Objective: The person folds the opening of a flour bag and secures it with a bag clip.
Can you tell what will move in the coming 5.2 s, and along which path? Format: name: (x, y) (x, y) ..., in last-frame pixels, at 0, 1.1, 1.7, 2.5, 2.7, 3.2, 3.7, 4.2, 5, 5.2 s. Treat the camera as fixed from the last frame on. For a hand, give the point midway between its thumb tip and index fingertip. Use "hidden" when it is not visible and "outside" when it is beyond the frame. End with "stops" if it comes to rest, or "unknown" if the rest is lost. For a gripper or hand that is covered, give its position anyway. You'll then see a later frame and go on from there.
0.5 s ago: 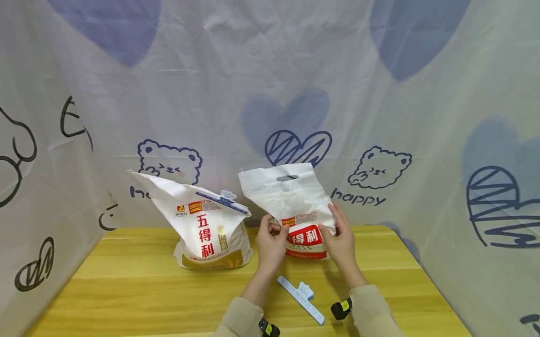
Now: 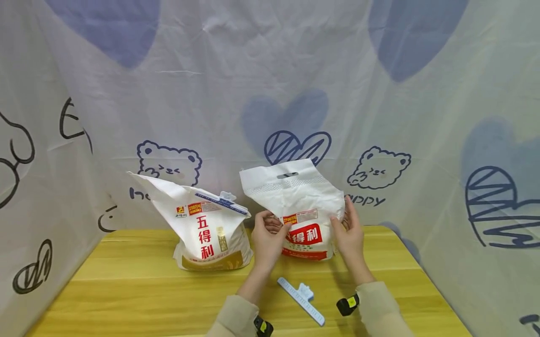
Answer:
left hand: (279, 215) (296, 170) (298, 169) (294, 176) (291, 179) (285, 185) (292, 189) (298, 181) stops
right hand: (335, 203) (333, 192) (332, 195) (334, 201) (334, 203) (330, 209) (328, 206) stops

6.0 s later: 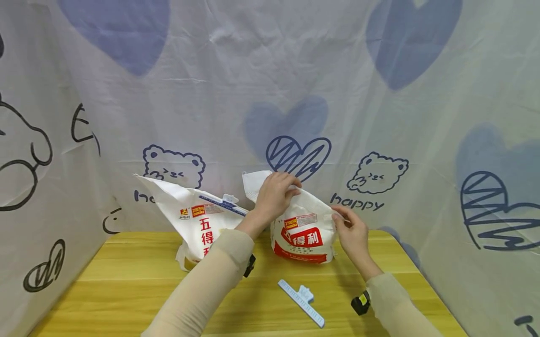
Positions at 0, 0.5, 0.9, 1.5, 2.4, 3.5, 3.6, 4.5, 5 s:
light blue bag clip: (302, 301) (302, 301) (302, 301) (302, 301) (302, 301) (303, 298) (303, 299) (306, 286) (307, 272)
right hand: (328, 208) (330, 209) (334, 215) (318, 239) (301, 284) (301, 283) (301, 283) (303, 273) (306, 262)

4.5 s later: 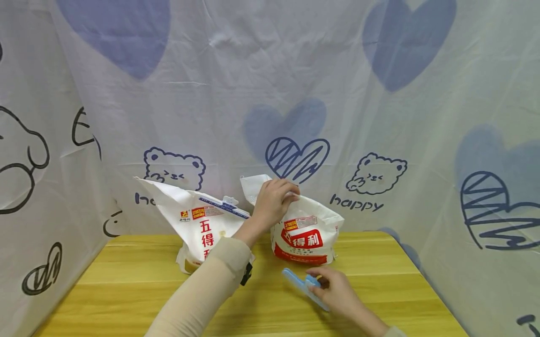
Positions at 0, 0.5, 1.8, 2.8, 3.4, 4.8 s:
light blue bag clip: (306, 286) (307, 272) (324, 218) (328, 193) (325, 194) (310, 203)
right hand: (303, 274) (306, 263) (326, 217) (330, 195) (327, 196) (313, 205)

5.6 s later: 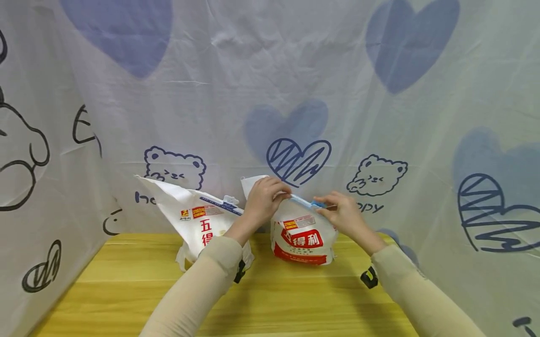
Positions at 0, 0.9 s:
left hand: (288, 192) (269, 191)

